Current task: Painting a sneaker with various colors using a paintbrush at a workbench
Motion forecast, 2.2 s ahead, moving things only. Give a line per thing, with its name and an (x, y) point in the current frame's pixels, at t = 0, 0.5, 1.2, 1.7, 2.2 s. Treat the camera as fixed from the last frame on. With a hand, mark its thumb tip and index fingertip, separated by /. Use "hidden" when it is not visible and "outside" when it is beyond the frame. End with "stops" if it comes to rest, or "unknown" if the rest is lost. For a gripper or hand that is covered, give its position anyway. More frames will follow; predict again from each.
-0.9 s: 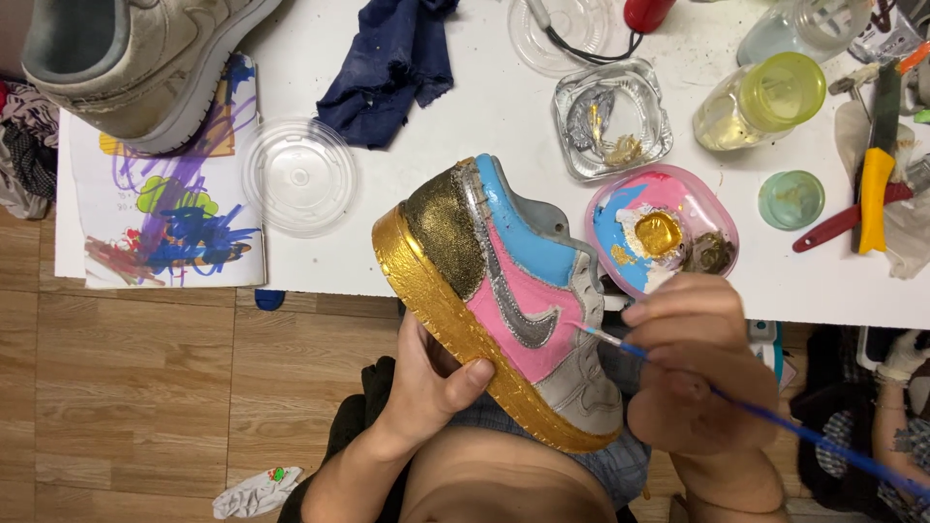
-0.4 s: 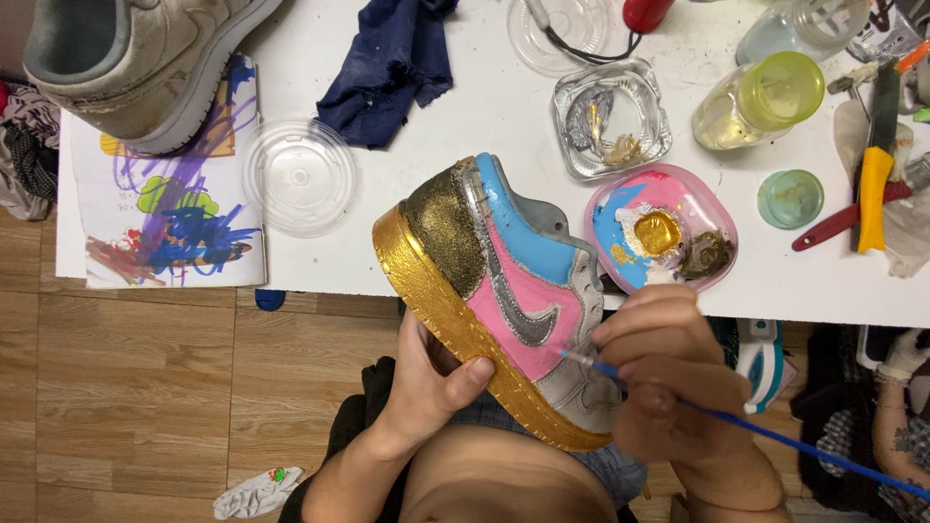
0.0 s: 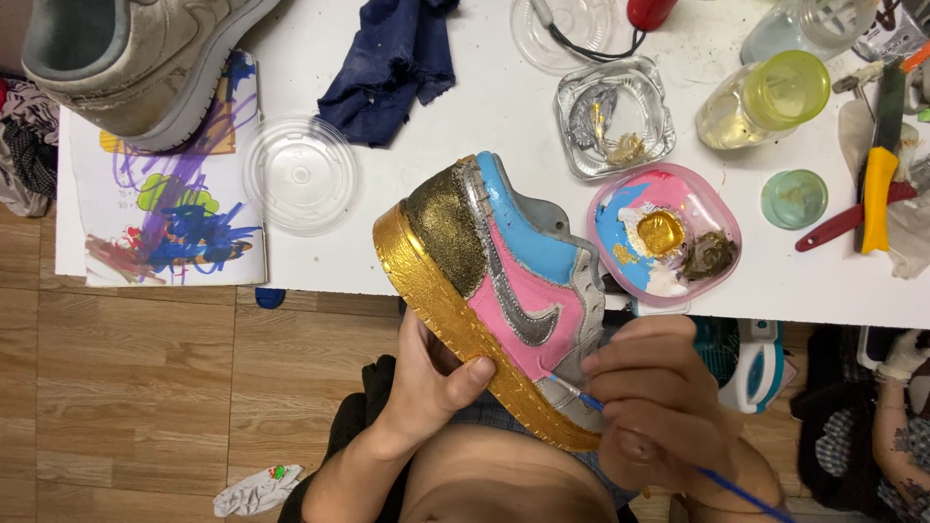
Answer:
painted multicolor sneaker: (498, 305) (498, 306) (505, 302) (518, 299) (524, 306)
blue paintbrush: (671, 452) (749, 416) (784, 208) (846, 221) (769, 381)
left hand: (486, 364)/(466, 293) (485, 364)/(464, 288) (495, 359)/(472, 294) (503, 353)/(484, 282) (508, 358)/(491, 283)
right hand: (638, 438)/(612, 415) (690, 392)/(659, 388) (721, 195)/(719, 200) (812, 204)/(795, 202) (720, 375)/(677, 371)

